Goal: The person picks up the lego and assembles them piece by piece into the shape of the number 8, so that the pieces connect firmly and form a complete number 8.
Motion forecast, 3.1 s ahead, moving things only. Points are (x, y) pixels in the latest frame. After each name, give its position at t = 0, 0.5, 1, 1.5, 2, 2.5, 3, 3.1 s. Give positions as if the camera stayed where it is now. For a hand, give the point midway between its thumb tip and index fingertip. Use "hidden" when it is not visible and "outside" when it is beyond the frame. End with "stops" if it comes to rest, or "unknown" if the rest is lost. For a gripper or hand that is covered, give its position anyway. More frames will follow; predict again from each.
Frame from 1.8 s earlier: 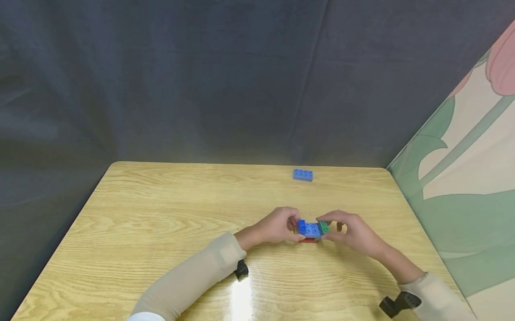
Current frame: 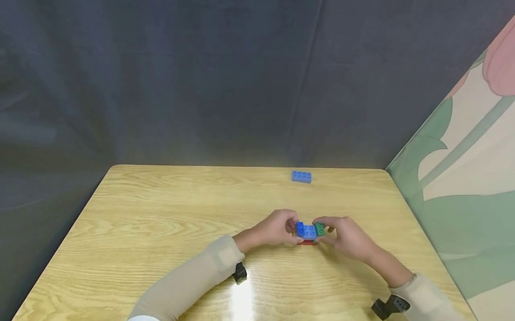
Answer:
left hand: (306, 236) (306, 235) (306, 187) (305, 176) (307, 183) (303, 180) stops

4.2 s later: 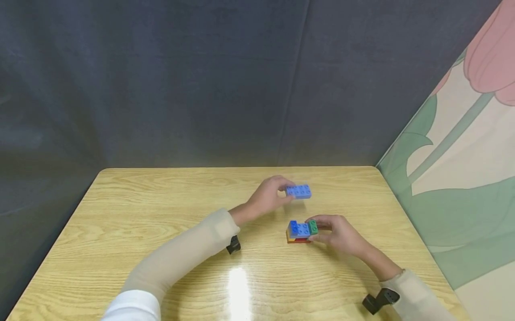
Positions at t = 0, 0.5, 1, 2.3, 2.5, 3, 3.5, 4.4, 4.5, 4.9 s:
long blue lego brick: (299, 192) (302, 204) (305, 218) (305, 225) (305, 226) (304, 226) (305, 225) (305, 225) (305, 223) (303, 215)
left hand: (301, 192) (305, 204) (307, 219) (307, 230) (306, 229) (307, 228) (307, 228) (305, 228) (305, 226) (304, 216)
right hand: (313, 231) (313, 232) (312, 231) (313, 234) (313, 234) (313, 232) (315, 227) (320, 224) (320, 222) (318, 214)

